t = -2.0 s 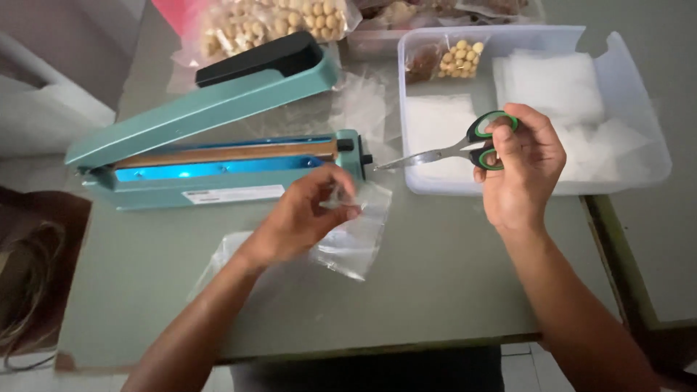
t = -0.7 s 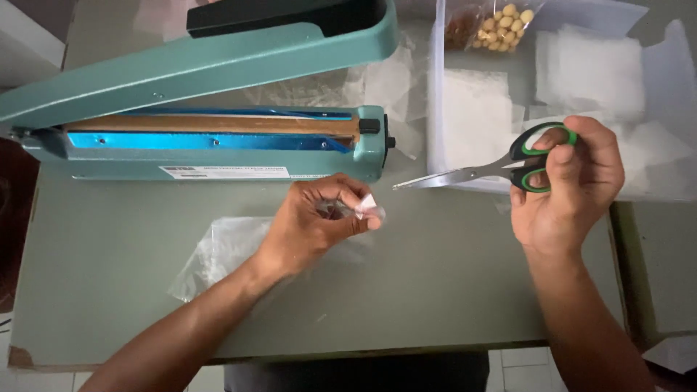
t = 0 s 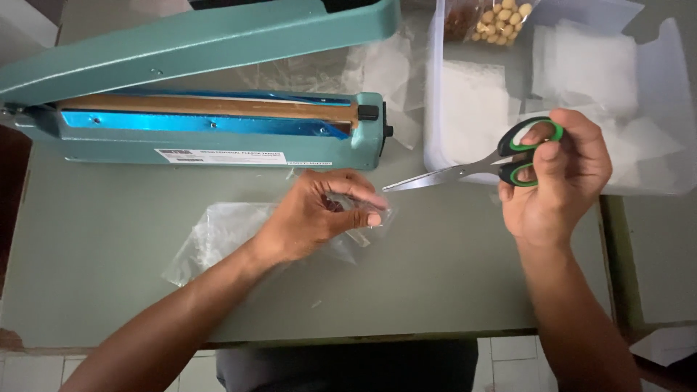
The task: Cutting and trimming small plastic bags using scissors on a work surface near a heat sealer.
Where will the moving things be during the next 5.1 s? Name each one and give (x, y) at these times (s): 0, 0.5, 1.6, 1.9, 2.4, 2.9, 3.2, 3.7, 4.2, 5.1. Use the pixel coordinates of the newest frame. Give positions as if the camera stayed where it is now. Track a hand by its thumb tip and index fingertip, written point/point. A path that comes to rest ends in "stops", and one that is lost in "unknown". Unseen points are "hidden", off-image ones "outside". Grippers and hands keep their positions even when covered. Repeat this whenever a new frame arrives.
scissors with green and black handles: (488, 166) (467, 181) (411, 212) (523, 189) (459, 231) (643, 178) (649, 190) (655, 186) (587, 153) (487, 171)
small clear plastic bag: (359, 226) (369, 221) (357, 229) (368, 221) (360, 192) (345, 207) (347, 207) (349, 208) (361, 212) (365, 234)
left hand: (382, 218)/(388, 207) (383, 219)/(389, 206) (375, 206)/(379, 205) (372, 196)/(368, 201) (366, 187)/(356, 181) (352, 174)/(357, 174) (354, 167)/(358, 173) (363, 177)/(370, 171) (373, 200)/(382, 179) (384, 234)/(391, 217)
right hand: (549, 143)/(553, 121) (516, 163)/(518, 131) (424, 188)/(430, 171) (569, 121)/(564, 110) (441, 196)/(415, 187) (642, 122)/(626, 107) (653, 134)/(636, 127) (685, 148)/(667, 119) (615, 109)/(637, 76) (526, 142)/(538, 121)

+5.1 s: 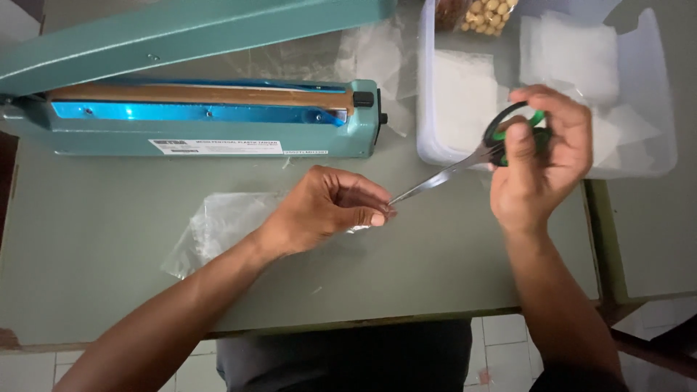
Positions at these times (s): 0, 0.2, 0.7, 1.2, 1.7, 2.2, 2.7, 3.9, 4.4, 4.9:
scissors with green and black handles: (482, 155) (430, 176) (390, 192) (389, 206) (548, 116) outside outside outside (688, 77) (594, 109)
small clear plastic bag: (365, 221) (365, 222) (362, 219) (363, 236) (368, 229) (536, 175) (588, 142) hidden hidden hidden
left hand: (384, 220)/(390, 204) (382, 217)/(391, 203) (382, 204)/(396, 202) (376, 200)/(389, 223) (380, 189)/(362, 195) (597, 130)/(591, 130) (587, 135)/(595, 120) (637, 85)/(642, 92) (517, 202)/(527, 190) (283, 248)/(266, 222)
right hand: (519, 126)/(530, 106) (446, 154)/(451, 133) (394, 181)/(412, 136) (397, 192)/(401, 136) (592, 100)/(632, 57) outside outside outside outside (640, 98)/(635, 64)

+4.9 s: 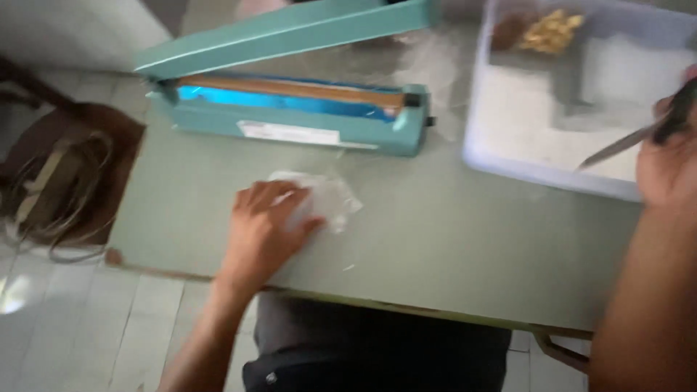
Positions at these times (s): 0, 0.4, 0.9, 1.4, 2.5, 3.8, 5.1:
scissors with green and black handles: (656, 128) (429, 212) (426, 198) (421, 194) (458, 226) (497, 158) (426, 196)
small clear plastic bag: (321, 201) (319, 205) (332, 198) (365, 184) (378, 148) (381, 196) (383, 208)
left hand: (318, 220)/(307, 194) (314, 201)/(310, 188) (323, 187)/(325, 161) (353, 157)/(385, 172) (379, 188)/(382, 192) (397, 172)/(402, 170) (386, 198)/(408, 178)
right hand: outside (444, 185)/(444, 161) (439, 172)/(432, 162) (452, 180)/(427, 196) (457, 239)/(437, 217) (510, 175)/(453, 157) (426, 200)/(430, 162)

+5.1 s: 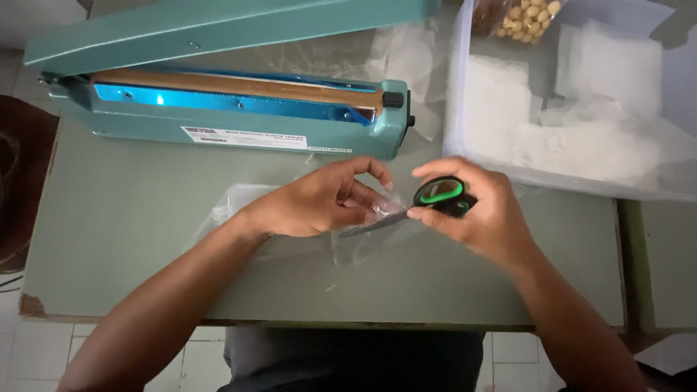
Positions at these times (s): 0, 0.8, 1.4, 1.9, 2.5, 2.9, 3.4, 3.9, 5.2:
scissors with green and black handles: (414, 211) (440, 172) (428, 191) (588, 146) (508, 218) (665, 187) (682, 193) (567, 204) (495, 164)
small clear plastic bag: (368, 229) (382, 206) (370, 206) (402, 177) (417, 178) (357, 209) (361, 205) (386, 214) (366, 194)
left hand: (370, 217)/(393, 192) (378, 198)/(380, 180) (378, 202)/(385, 186) (383, 185)/(386, 181) (397, 191)/(397, 156) (329, 224)/(397, 216) (329, 197)/(380, 190) (362, 160)/(360, 160) (375, 180)/(378, 169)
right hand: (413, 215)/(417, 173) (449, 157)/(454, 151) (444, 168)/(447, 181) (659, 116)/(634, 134) (496, 191)/(462, 176) (693, 156)/(647, 138) outside/(675, 156) (573, 164)/(542, 121) (509, 143)/(524, 128)

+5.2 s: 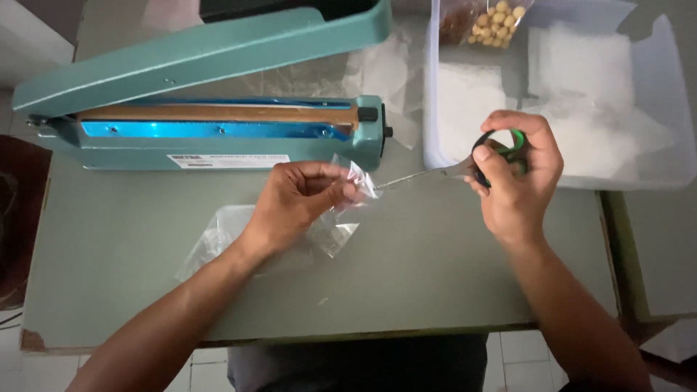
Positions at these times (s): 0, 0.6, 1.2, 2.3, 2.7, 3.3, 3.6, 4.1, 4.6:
scissors with green and black handles: (468, 167) (478, 173) (444, 198) (400, 204) (401, 203) (401, 210) (451, 178) outside outside
small clear plastic bag: (346, 205) (347, 202) (362, 219) (349, 236) (352, 230) (359, 232) (366, 215) (510, 189) (584, 144)
left hand: (354, 191)/(357, 180) (359, 201)/(361, 185) (362, 201)/(372, 196) (356, 213)/(381, 216) (346, 220)/(368, 217) (348, 217)/(364, 225) (350, 200)/(360, 211) (518, 144)/(500, 161) (571, 134)/(568, 122)
right hand: (479, 146)/(491, 131) (500, 156)/(531, 144) (449, 187)/(482, 155) (408, 191)/(414, 156) (410, 189)/(416, 151) (406, 201)/(411, 156) (465, 165)/(478, 132) outside outside

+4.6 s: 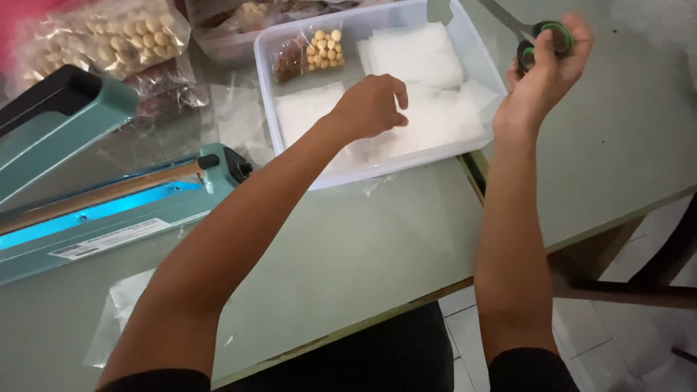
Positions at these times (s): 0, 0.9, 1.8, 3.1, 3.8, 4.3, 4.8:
scissors with green and black handles: (528, 33) (455, 49) (240, 229) (212, 280) (262, 166) (273, 180) (275, 165)
small clear plastic bag: hidden (197, 298) (187, 300) (181, 259) (186, 260) (197, 254) (202, 246)
left hand: (405, 121)/(400, 112) (192, 294)/(190, 285) (192, 261)/(191, 267) (185, 231)/(171, 212) (198, 241)/(189, 239) (206, 241)/(204, 225) (211, 244)/(200, 226)
right hand: (547, 38)/(558, 24) (481, 65)/(474, 53) (243, 209)/(243, 195) (218, 268)/(218, 264) (264, 147)/(279, 135) (277, 156)/(278, 147) (280, 143)/(295, 131)

